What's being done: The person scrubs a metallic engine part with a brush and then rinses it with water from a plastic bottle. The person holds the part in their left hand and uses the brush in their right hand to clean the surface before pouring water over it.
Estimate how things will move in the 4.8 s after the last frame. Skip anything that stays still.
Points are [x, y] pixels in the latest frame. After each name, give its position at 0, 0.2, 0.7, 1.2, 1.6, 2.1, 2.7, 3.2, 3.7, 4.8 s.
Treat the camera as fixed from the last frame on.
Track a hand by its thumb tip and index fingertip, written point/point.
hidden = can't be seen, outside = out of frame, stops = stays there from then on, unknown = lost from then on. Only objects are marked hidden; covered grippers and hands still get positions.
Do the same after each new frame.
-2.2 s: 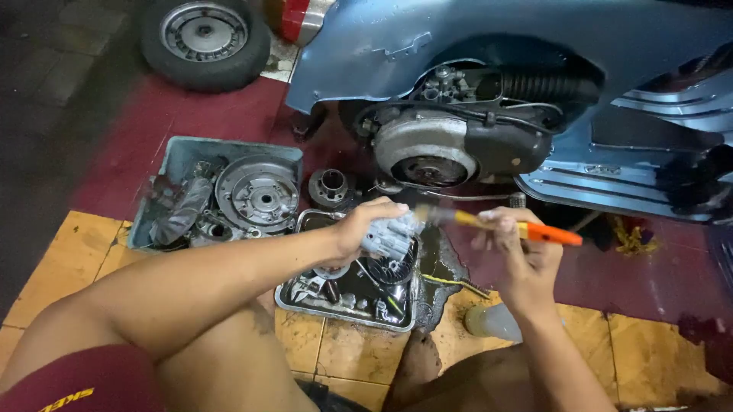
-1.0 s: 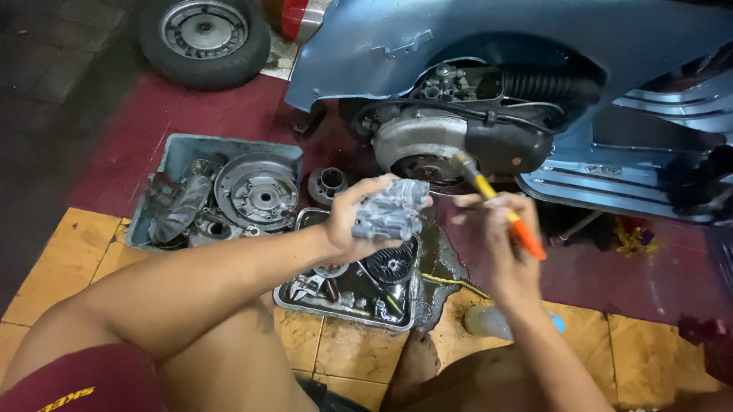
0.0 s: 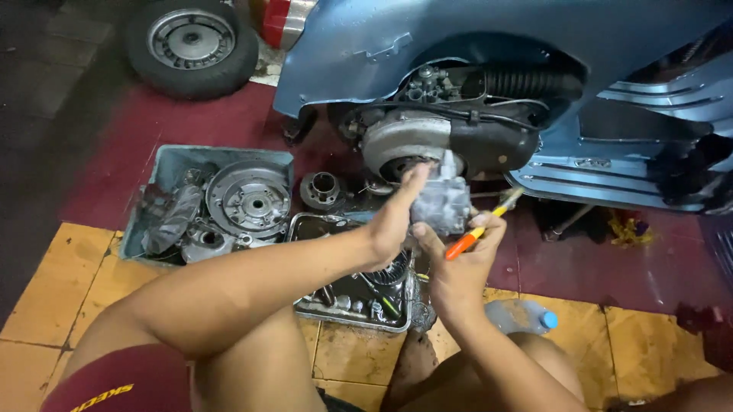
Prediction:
grey metal carburetor body: [441, 200] [423, 190] [416, 267] [376, 309] [376, 321] [379, 330] [394, 330] [395, 330] [393, 329] [367, 315]
yellow brush with orange handle tip: [482, 225] [490, 201] [588, 214] [494, 272] [438, 289] [423, 306] [432, 285] stops
left hand: [422, 170]/[431, 163] [402, 146]/[448, 167] [379, 236]/[440, 237] [350, 298]/[379, 283] [348, 306]/[378, 285] [354, 318]/[384, 296] [367, 311]/[400, 301] [364, 309]/[399, 301] [361, 312]/[391, 305] [344, 304]/[381, 289]
right hand: [417, 229]/[474, 226] [416, 221]/[469, 216] [625, 231]/[575, 187] [491, 269]/[491, 264] [432, 293]/[425, 288] [414, 313]/[411, 312] [421, 292]/[414, 289] [422, 297]/[415, 291] [421, 294]/[411, 288] [423, 292]/[428, 302]

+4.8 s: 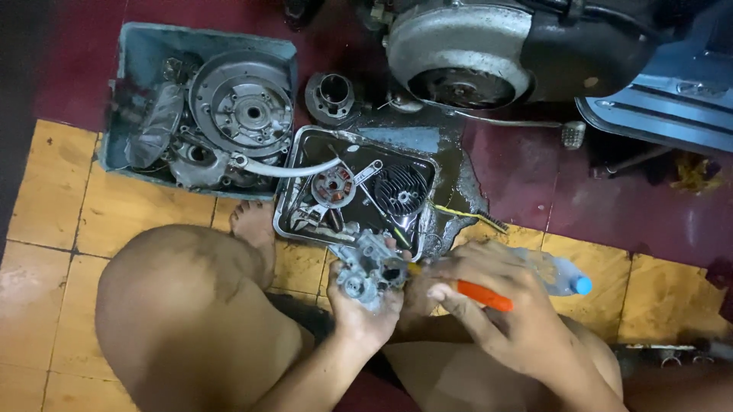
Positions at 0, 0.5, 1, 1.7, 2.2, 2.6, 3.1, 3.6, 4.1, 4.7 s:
yellow brush with orange handle tip: [447, 284] [446, 293] [436, 293] [424, 310] [427, 300] [418, 304] [430, 289] [426, 293] [438, 288] [430, 283]
left hand: [342, 257]/[387, 240] [341, 261]/[377, 241] [342, 256]/[377, 241] [350, 256]/[379, 239] [349, 255]/[389, 243] [351, 253]/[390, 241] [351, 257]/[376, 256] [352, 259]/[375, 259] [350, 257]/[378, 256] [352, 257]/[380, 253]
right hand: [436, 291]/[441, 295] [434, 300]/[428, 292] [420, 306]/[412, 296] [407, 330]/[402, 321] [415, 312]/[401, 306] [407, 318]/[399, 304] [417, 302]/[413, 289] [415, 305]/[404, 294] [429, 298]/[415, 282] [416, 293]/[411, 281]

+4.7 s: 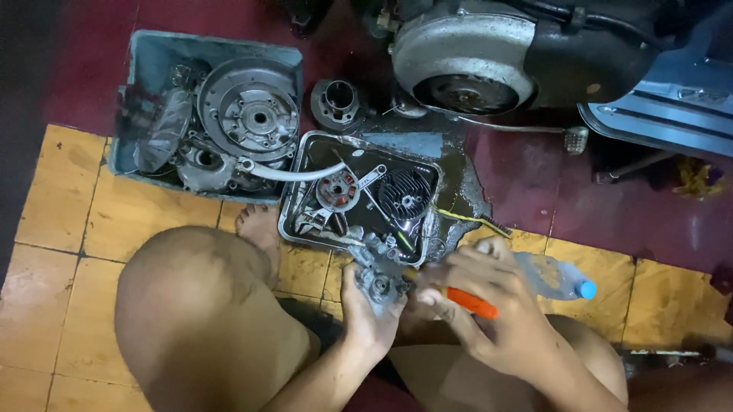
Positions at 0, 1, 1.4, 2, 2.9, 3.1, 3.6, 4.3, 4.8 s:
yellow brush with orange handle tip: [436, 287] [441, 293] [446, 277] [453, 293] [453, 276] [444, 281] [451, 266] [452, 285] [451, 274]
right hand: [423, 297]/[418, 286] [427, 302]/[417, 300] [432, 284]/[437, 284] [442, 301]/[435, 299] [438, 282]/[458, 300] [434, 288]/[439, 292] [443, 266]/[442, 270] [445, 288]/[437, 292] [436, 280]/[425, 279]

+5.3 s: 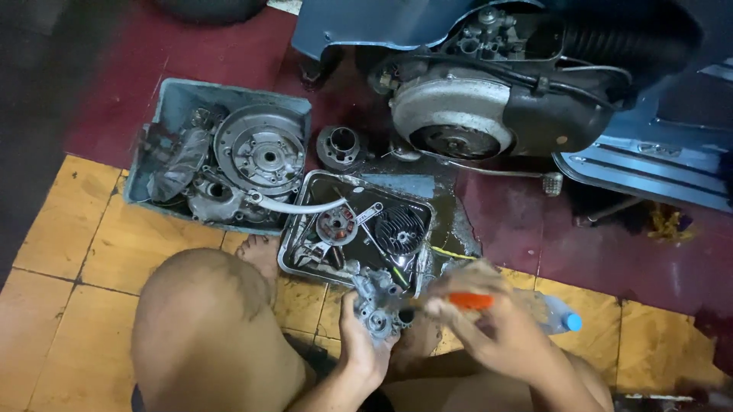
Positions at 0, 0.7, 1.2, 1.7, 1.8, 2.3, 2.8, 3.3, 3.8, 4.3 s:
grey metal carburetor body: [379, 303] [381, 307] [384, 314] [380, 304] [376, 300] [392, 293] [385, 312] [387, 310] [381, 309] [376, 306]
yellow brush with orange handle tip: [439, 302] [447, 286] [454, 272] [440, 280] [406, 297] [445, 277] [431, 284] [480, 288] [448, 292] [428, 300]
left hand: [353, 292]/[380, 291] [352, 294]/[383, 292] [359, 298]/[387, 290] [354, 295]/[378, 288] [354, 293]/[382, 286] [358, 294]/[399, 278] [347, 291]/[399, 271] [367, 295]/[406, 291] [364, 289]/[396, 285] [357, 286]/[385, 280]
right hand: [432, 307]/[427, 313] [443, 291]/[434, 288] [446, 272]/[434, 272] [433, 288]/[431, 289] [385, 334]/[403, 305] [396, 311]/[404, 278] [399, 308]/[404, 320] [496, 279]/[470, 278] [440, 291]/[432, 296] [415, 303]/[413, 305]

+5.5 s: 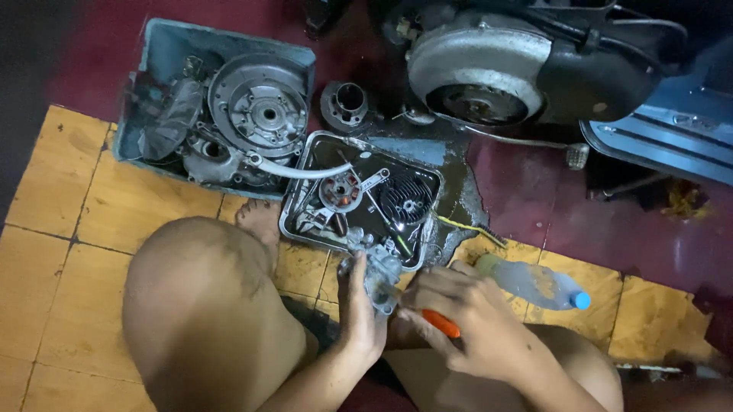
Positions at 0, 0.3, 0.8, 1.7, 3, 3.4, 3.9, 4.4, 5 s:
grey metal carburetor body: [377, 277] [377, 278] [375, 276] [385, 291] [387, 291] [388, 293] [387, 294] [389, 293] [392, 299]
yellow brush with orange handle tip: [415, 308] [420, 305] [411, 317] [433, 293] [465, 266] [455, 273] [455, 285] [449, 265] [451, 270]
left hand: [356, 255]/[369, 250] [356, 258]/[384, 254] [357, 254]/[372, 245] [355, 269]/[391, 260] [363, 270]/[392, 266] [365, 272]/[389, 274] [364, 272]/[392, 268] [364, 273]/[393, 272] [369, 277]/[393, 276]
right hand: [401, 322]/[404, 319] [407, 311]/[410, 316] [396, 328]/[399, 327] [431, 293]/[419, 304] [452, 267]/[449, 269] [444, 276]/[441, 282] [444, 291]/[436, 295] [435, 266]/[428, 267] [439, 272]/[431, 267]

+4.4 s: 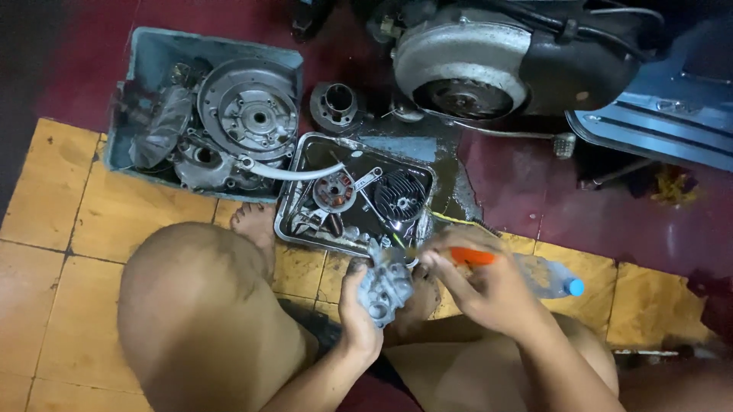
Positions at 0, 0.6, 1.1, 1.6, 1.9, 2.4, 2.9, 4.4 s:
grey metal carburetor body: [385, 288] [388, 294] [389, 290] [390, 292] [391, 293] [378, 286] [379, 285] [356, 223]
yellow brush with orange handle tip: [439, 254] [441, 259] [446, 251] [446, 255] [444, 257] [461, 273] [466, 253] [599, 187]
left hand: [359, 269]/[388, 267] [364, 272]/[388, 271] [366, 271]/[385, 269] [370, 272]/[394, 272] [371, 271]/[396, 271] [348, 268]/[384, 262] [351, 269]/[384, 261] [322, 204]/[356, 182]
right hand: [425, 256]/[419, 258] [429, 262]/[422, 257] [435, 252]/[430, 250] [434, 258]/[425, 256] [431, 261]/[425, 253] [454, 276]/[445, 273] [459, 250]/[446, 251] [629, 200]/[612, 183]

